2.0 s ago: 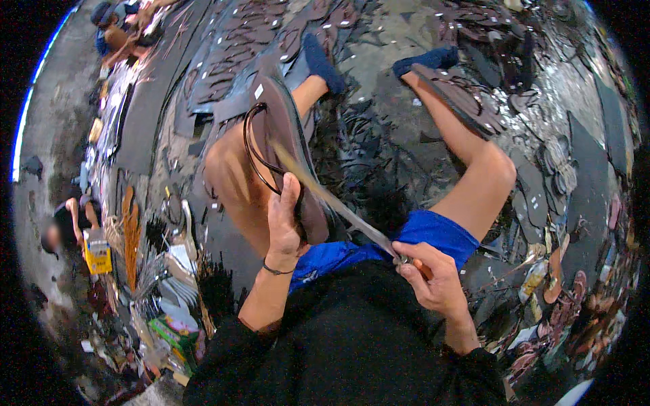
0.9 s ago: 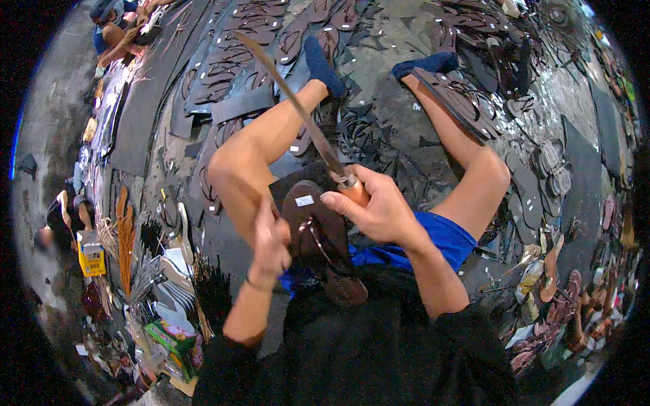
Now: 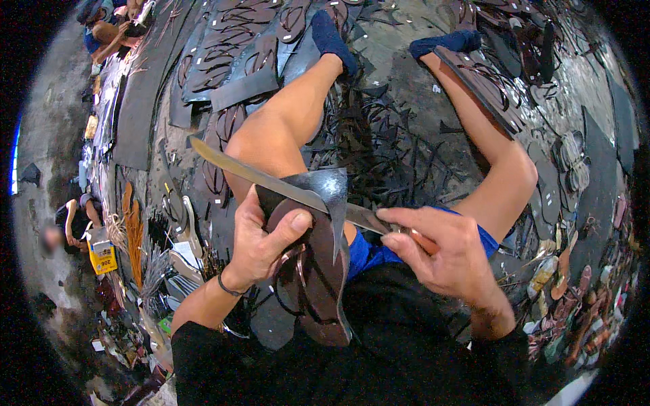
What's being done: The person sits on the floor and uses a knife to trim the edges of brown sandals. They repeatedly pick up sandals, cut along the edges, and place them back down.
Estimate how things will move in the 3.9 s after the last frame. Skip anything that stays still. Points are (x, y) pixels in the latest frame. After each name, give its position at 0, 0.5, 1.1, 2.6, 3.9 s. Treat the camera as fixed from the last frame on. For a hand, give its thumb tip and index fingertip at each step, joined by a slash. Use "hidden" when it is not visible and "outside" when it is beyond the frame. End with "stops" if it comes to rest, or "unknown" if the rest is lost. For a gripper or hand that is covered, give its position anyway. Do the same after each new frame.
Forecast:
long knife with wooden handle: (310, 199) (362, 89) (399, 195) (339, 230) (344, 176)
brown flip-flop sandal: (310, 264) (295, 187) (318, 139) (311, 277) (293, 168)
left hand: (307, 215)/(297, 187) (320, 269)/(326, 223) (317, 141)/(333, 122) (287, 218)/(303, 203) (283, 171)/(316, 152)
right hand: (388, 240)/(390, 217) (411, 186)/(393, 142) (426, 261)/(436, 244) (405, 272)/(412, 250) (401, 244)/(415, 219)

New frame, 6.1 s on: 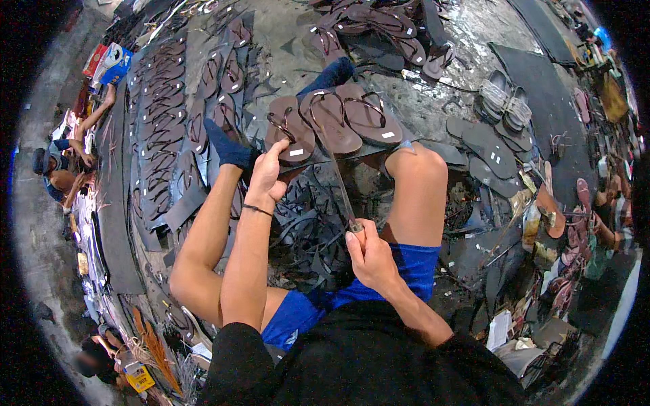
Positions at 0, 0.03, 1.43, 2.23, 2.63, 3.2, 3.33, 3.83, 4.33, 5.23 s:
long knife with wooden handle: (339, 181) (339, 183) (296, 139) (290, 304) (277, 301) (224, 281) (202, 220) (266, 258) (288, 291) (238, 275)
brown flip-flop sandal: (289, 129) (289, 132) (249, 172) (208, 376) (191, 363) (184, 373) (147, 369) (184, 311) (225, 323) (197, 334)
brown flip-flop sandal: (369, 115) (368, 117) (355, 112) stops
left hand: (286, 140)/(293, 141) (285, 140)/(293, 142) (265, 214)/(253, 196) (185, 303)/(190, 290) (217, 301)/(213, 286) (253, 295)/(235, 264) (230, 303)/(208, 271) (215, 274)/(217, 260) (247, 298)/(256, 285) (251, 318)/(263, 302)
right hand: (350, 236)/(357, 226) (349, 237)/(356, 227) (268, 133)/(277, 139) (347, 324)/(339, 309) (337, 318)/(331, 301) (259, 287)/(237, 269) (276, 271)/(253, 245) (335, 292)/(331, 266) (347, 318)/(346, 300) (278, 288)/(276, 274)

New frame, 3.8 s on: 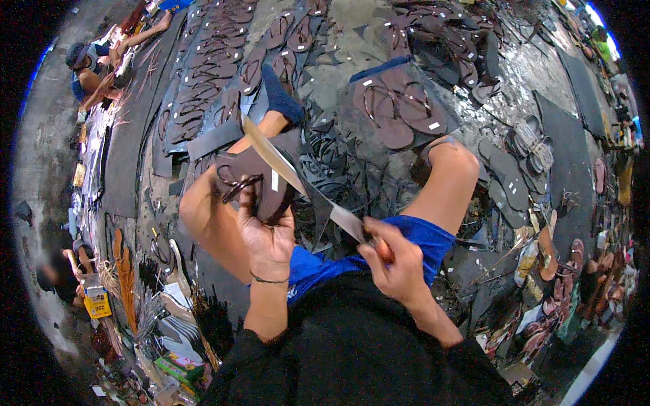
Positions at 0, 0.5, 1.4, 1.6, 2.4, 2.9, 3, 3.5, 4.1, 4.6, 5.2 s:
long knife with wooden handle: (310, 193) (314, 237) (260, 212) (266, 172) (298, 255) (269, 228) (255, 227) (373, 120) (334, 230) (282, 238) (455, 131)
brown flip-flop sandal: (259, 178) (275, 225) (249, 237) (260, 237) (230, 273) (262, 267) (261, 267) (239, 152) (261, 197) (264, 230) (485, 62)
left hand: (246, 197)/(255, 183) (261, 237)/(275, 226) (257, 259)/(275, 247) (272, 266)/(284, 255) (230, 228)/(238, 218) (274, 245)/(275, 233) (273, 245)/(277, 231) (255, 193)/(256, 172) (277, 209)/(288, 197) (297, 263)/(296, 246) (392, 117)/(376, 128)
right hand: (364, 246)/(372, 218) (365, 278)/(368, 260) (298, 235)/(300, 222) (278, 180)/(283, 176) (356, 279)/(352, 259) (329, 240)/(326, 221) (313, 233)/(312, 218) (401, 195)/(398, 179) (379, 273)/(385, 254) (325, 265)/(326, 250) (433, 163)/(429, 160)

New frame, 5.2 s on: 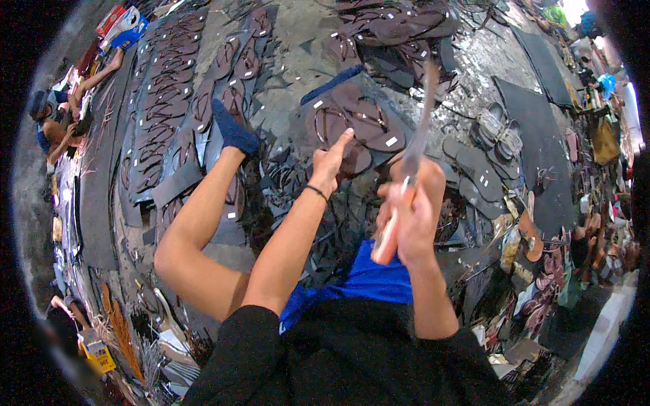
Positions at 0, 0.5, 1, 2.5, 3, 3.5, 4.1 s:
long knife with wooden handle: (416, 147) (358, 183) (342, 150) (266, 289) (240, 276) (199, 185) (263, 275)
brown flip-flop sandal: (335, 135) (319, 125) (319, 134) (205, 253) (217, 268) (224, 276) (227, 317)
brown flip-flop sandal: (371, 119) (361, 118) (363, 124) (287, 183) stops
left hand: (349, 136)/(335, 148) (323, 121)/(328, 131) (329, 132)/(328, 145) (214, 268)/(232, 264) (219, 285)/(235, 278) (231, 296)/(252, 296) (171, 261)/(178, 247)
right hand: (396, 187)/(392, 181) (361, 232)/(370, 224) (346, 192)/(355, 194) (326, 299)/(316, 281) (290, 295)/(283, 275) (236, 218)/(239, 200) (324, 304)/(318, 287)

